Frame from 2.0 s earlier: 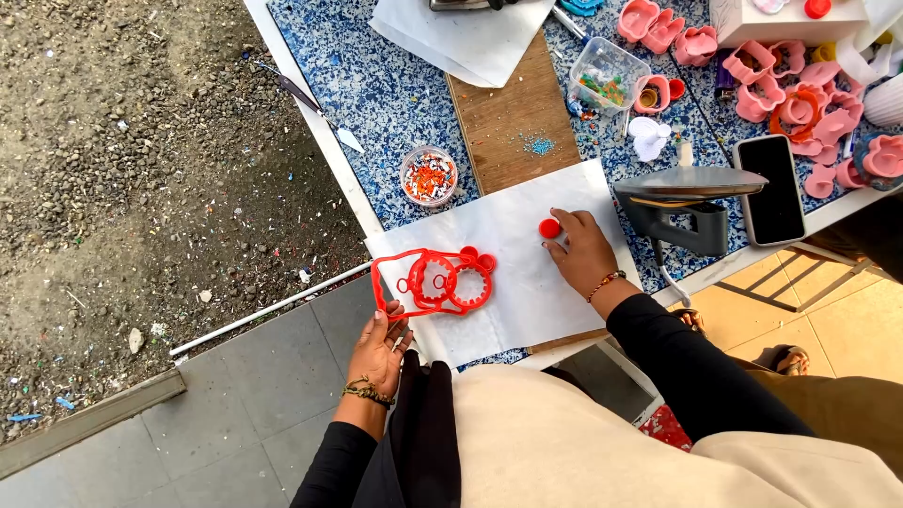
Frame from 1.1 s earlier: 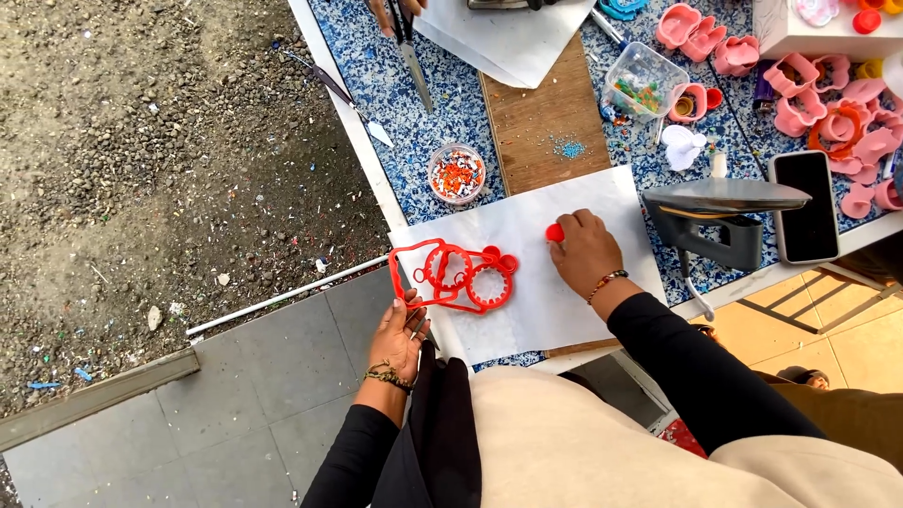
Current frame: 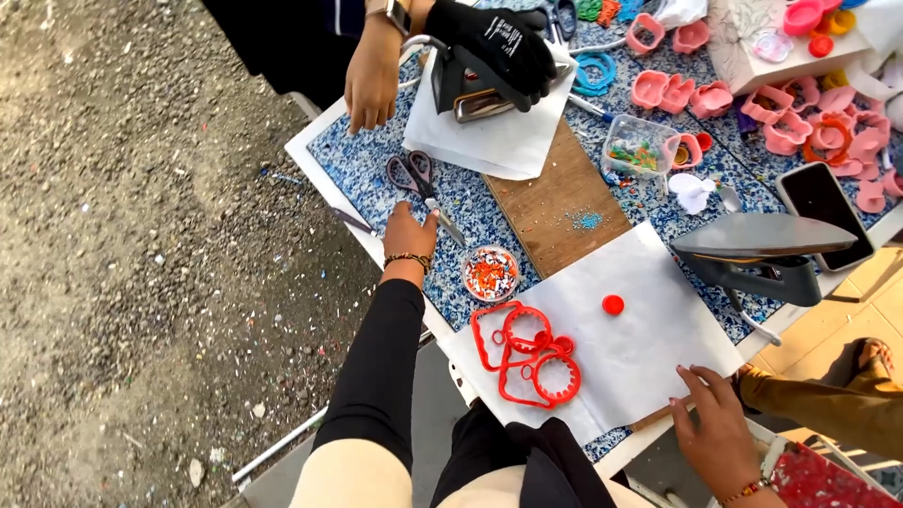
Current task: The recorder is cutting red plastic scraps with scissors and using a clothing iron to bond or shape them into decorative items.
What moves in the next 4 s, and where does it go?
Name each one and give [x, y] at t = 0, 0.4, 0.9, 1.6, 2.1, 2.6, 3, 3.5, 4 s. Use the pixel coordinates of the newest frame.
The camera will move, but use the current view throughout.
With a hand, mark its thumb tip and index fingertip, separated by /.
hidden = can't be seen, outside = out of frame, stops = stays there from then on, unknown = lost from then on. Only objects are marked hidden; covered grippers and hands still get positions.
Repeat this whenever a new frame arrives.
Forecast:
black-handled scissors: [427, 198] [423, 197] [587, 398] [744, 448] [763, 430] [700, 414] [697, 419] [690, 407] [688, 406]
red bottle cap: [612, 305] [612, 305] [612, 305] [612, 305] [596, 315] [599, 351] [589, 352] [585, 353] [581, 354]
left hand: [435, 214]/[412, 206] [426, 208]/[376, 179] [482, 324]/[491, 299] [664, 396]/[673, 371] [598, 324]/[592, 313] [585, 346]/[588, 347] [580, 346]/[582, 352] [575, 349]/[576, 353] [572, 351]/[574, 355]
right hand: [672, 402]/[679, 369] [674, 474]/[690, 440] [667, 376]/[654, 347] [716, 472]/[692, 432] [708, 443]/[697, 412] [648, 427]/[640, 396] [648, 429]/[634, 410] [633, 423]/[625, 397] [634, 424]/[624, 405]

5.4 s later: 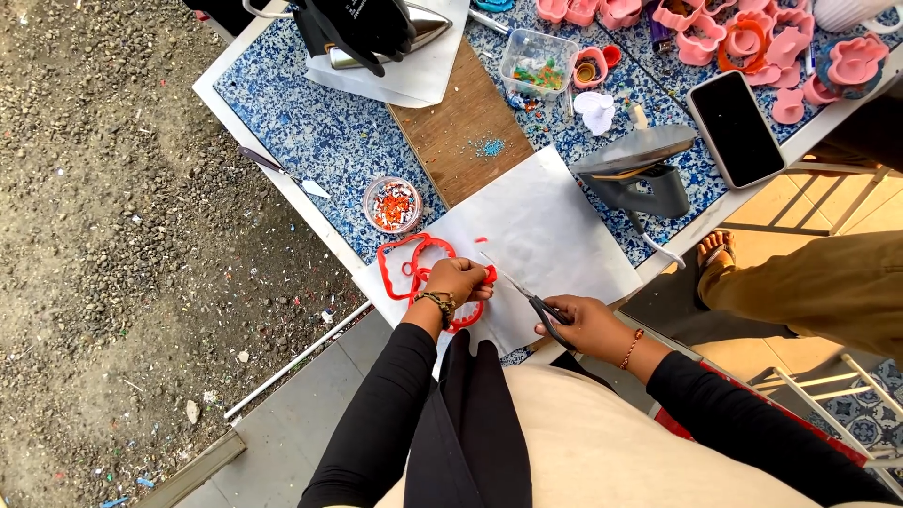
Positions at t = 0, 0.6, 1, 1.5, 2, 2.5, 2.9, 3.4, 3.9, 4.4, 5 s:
red bottle cap: [488, 275] [500, 266] [506, 267] [511, 274] stops
left hand: [487, 269]/[490, 275] [496, 267]/[494, 256] [501, 267]/[498, 266] [504, 271]/[505, 271] [502, 269]/[503, 271] [505, 270]/[496, 254] [506, 266]/[498, 260] [507, 269]/[505, 269] stops

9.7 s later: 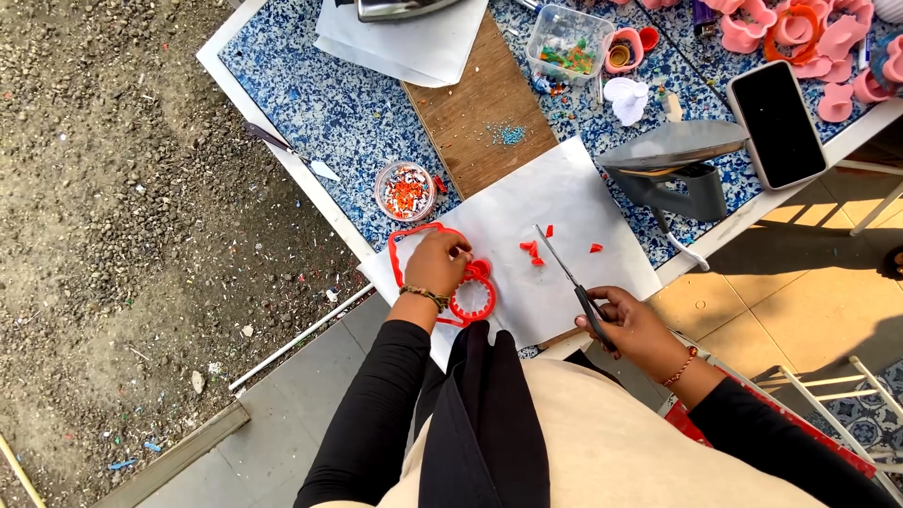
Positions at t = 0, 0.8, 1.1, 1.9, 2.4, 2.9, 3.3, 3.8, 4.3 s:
black-handled scissors: [577, 286] [596, 296] [606, 294] [598, 306] [591, 292] [601, 301] [564, 304] [556, 296] [557, 294]
red bottle cap: [480, 268] [480, 268] [480, 268] hidden hidden [486, 267] [520, 254] [529, 253] [532, 259]
small red plastic scrap: [440, 185] [440, 185] [468, 199] [533, 232] hidden hidden hidden hidden hidden
left hand: [465, 254]/[462, 247] [479, 259]/[478, 253] [461, 196]/[456, 173] [528, 240]/[526, 219] [513, 249]/[511, 219] [473, 264]/[473, 256] [510, 255]/[505, 250] [518, 251]/[518, 250] [520, 255]/[522, 256]
right hand: [577, 321]/[582, 300] [593, 329]/[601, 309] [604, 332]/[610, 308] [594, 341]/[604, 316] [588, 329]/[593, 306] [599, 338]/[605, 311] [565, 340]/[567, 312] [555, 326]/[553, 312] [555, 318]/[554, 308]

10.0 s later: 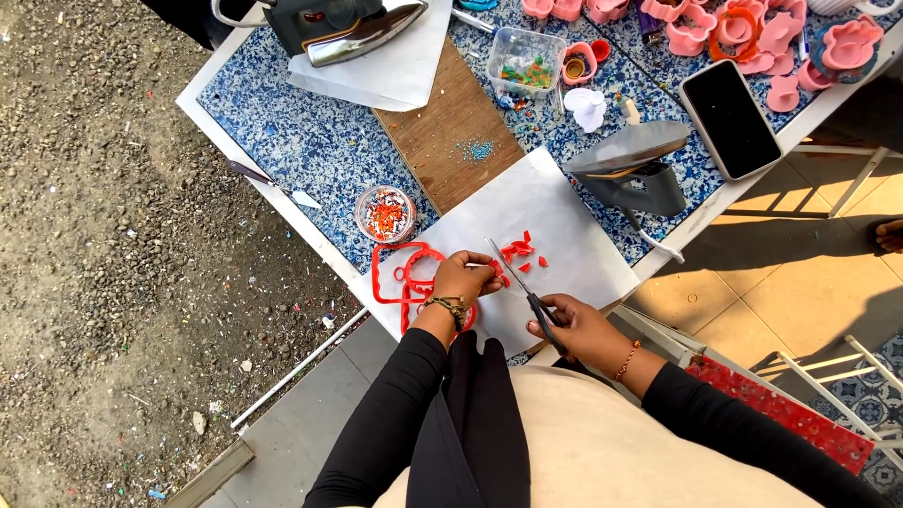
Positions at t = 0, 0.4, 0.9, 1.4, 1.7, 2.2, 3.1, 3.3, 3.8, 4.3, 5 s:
black-handled scissors: [529, 294] [534, 297] [531, 295] [529, 295] [531, 292] [532, 294] [559, 288] [575, 290] [579, 301] [588, 334] [590, 335]
left hand: [492, 268]/[493, 269] [496, 273]/[495, 257] [500, 270]/[489, 258] [500, 267]/[503, 274] [506, 268]/[510, 275] [505, 269]/[509, 274] [502, 266]/[499, 264] [506, 265]/[494, 267] [392, 260]/[392, 256] [399, 289]/[398, 281] [424, 284]/[421, 272]
right hand: [529, 328]/[532, 311] [533, 329]/[538, 310] [529, 329]/[535, 310] [530, 324]/[531, 314] [533, 319]/[532, 313] [532, 323]/[533, 312] [557, 322]/[563, 299] [571, 324]/[578, 304] [599, 346]/[618, 312] [619, 369]/[623, 338] [620, 363]/[623, 336]

